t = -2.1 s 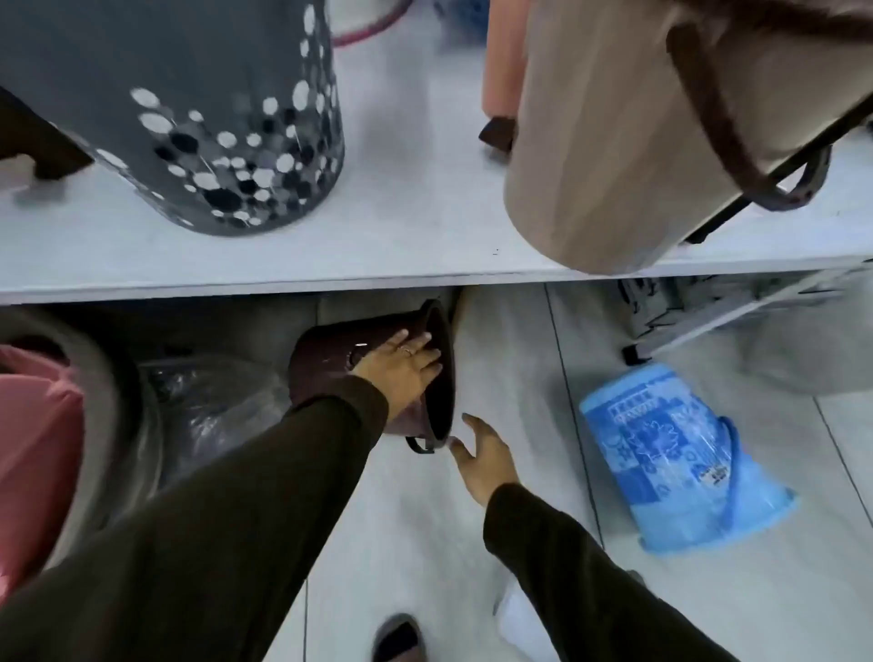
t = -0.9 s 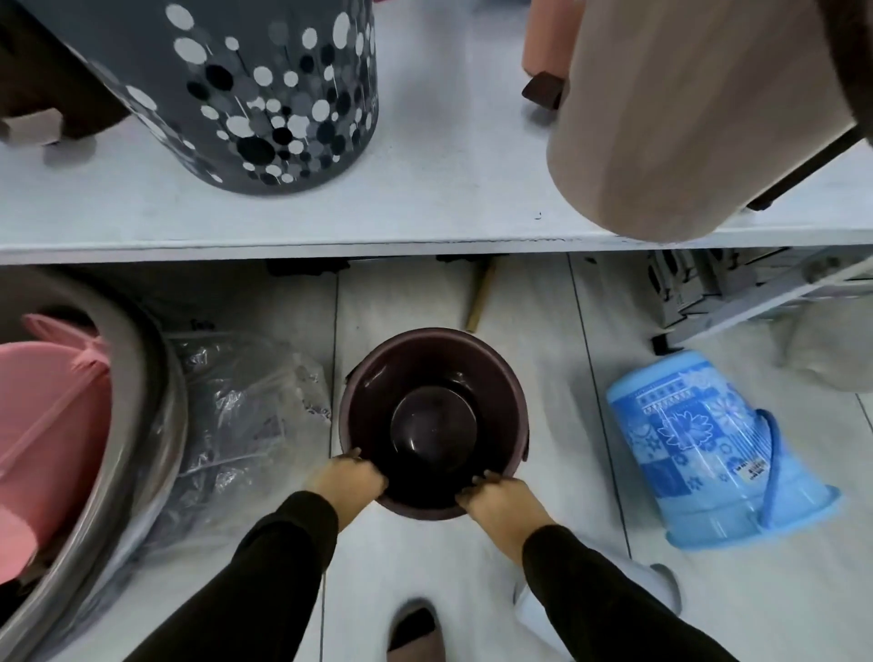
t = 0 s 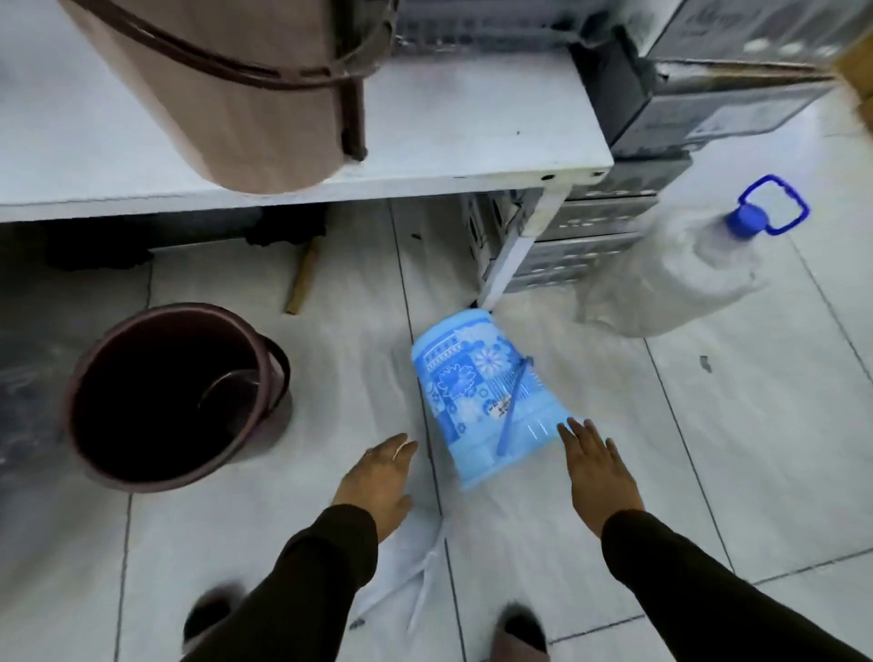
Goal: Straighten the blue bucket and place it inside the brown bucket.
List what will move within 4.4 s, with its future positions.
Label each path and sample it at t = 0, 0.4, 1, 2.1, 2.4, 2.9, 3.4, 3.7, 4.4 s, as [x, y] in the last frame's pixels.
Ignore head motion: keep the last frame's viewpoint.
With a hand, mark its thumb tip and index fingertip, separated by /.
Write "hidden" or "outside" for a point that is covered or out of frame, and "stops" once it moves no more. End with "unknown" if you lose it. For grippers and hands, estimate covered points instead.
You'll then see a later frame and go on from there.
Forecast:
blue patterned bucket: [484, 396] [486, 387] [484, 348] [481, 359] [481, 359] [481, 359] [486, 347] [486, 354] [248, 390]
small light gray bucket: [396, 566] [396, 566] [396, 566] [380, 530] [373, 548] [379, 580] [393, 592] stops
left hand: [415, 490]/[422, 434] [489, 464]/[477, 446] [437, 386]/[427, 387] [365, 587]/[374, 571] outside outside/[329, 633] [433, 385]/[423, 388] [451, 382]/[442, 374] [35, 506]/[27, 480]
right hand: [595, 489]/[569, 435] [565, 414]/[565, 399] [550, 384]/[569, 342] [383, 642]/[378, 639] outside [399, 659]/[413, 601] [542, 381]/[554, 388] [544, 397]/[553, 374] [372, 427]/[369, 341]

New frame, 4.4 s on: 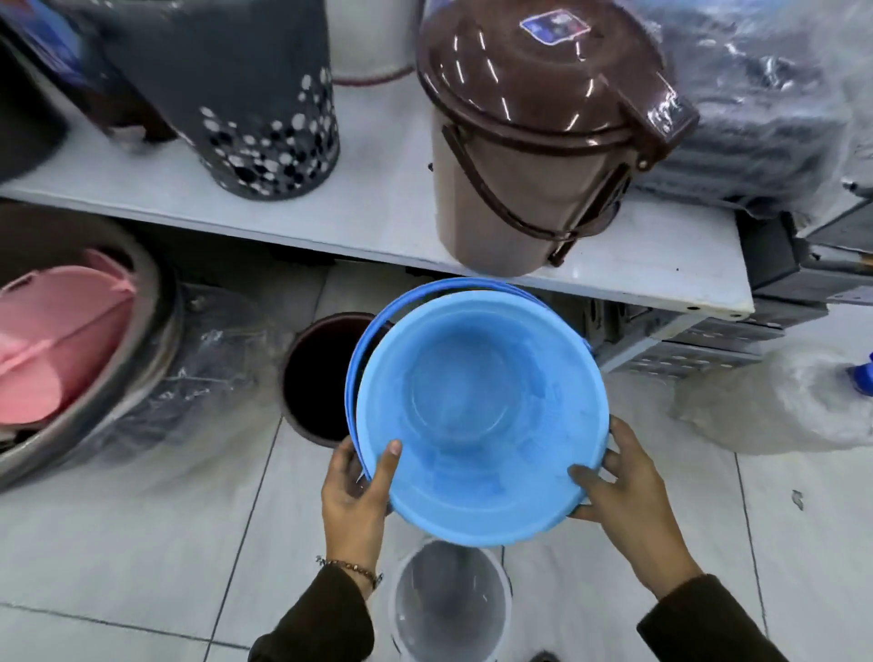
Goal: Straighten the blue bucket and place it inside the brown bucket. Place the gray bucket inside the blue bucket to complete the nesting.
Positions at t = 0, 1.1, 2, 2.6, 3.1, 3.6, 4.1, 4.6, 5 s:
dark brown bucket: [325, 378] [325, 378] [325, 378] [325, 378] [325, 378] [345, 479] [357, 443] [305, 473] [49, 433]
blue patterned bucket: [480, 415] [339, 409] [322, 413] [322, 413] [322, 413] [346, 410] [339, 436] [251, 483] hidden
small light gray bucket: [449, 602] [449, 602] [461, 587] [404, 400] [355, 405] [363, 409] [359, 433] [314, 438] [29, 240]
left hand: [383, 447]/[368, 430] [285, 449]/[269, 446] [416, 643]/[413, 628] [335, 491]/[323, 465] [285, 439]/[278, 429] [296, 442]/[287, 435] [279, 472]/[273, 456] [108, 573]/[112, 527] unknown
right hand: [565, 467]/[575, 412] [381, 458]/[413, 428] outside/[523, 624] [444, 483]/[499, 436] [366, 428]/[388, 407] [373, 432]/[390, 445] [378, 470]/[388, 469] [330, 559]/[363, 539] unknown

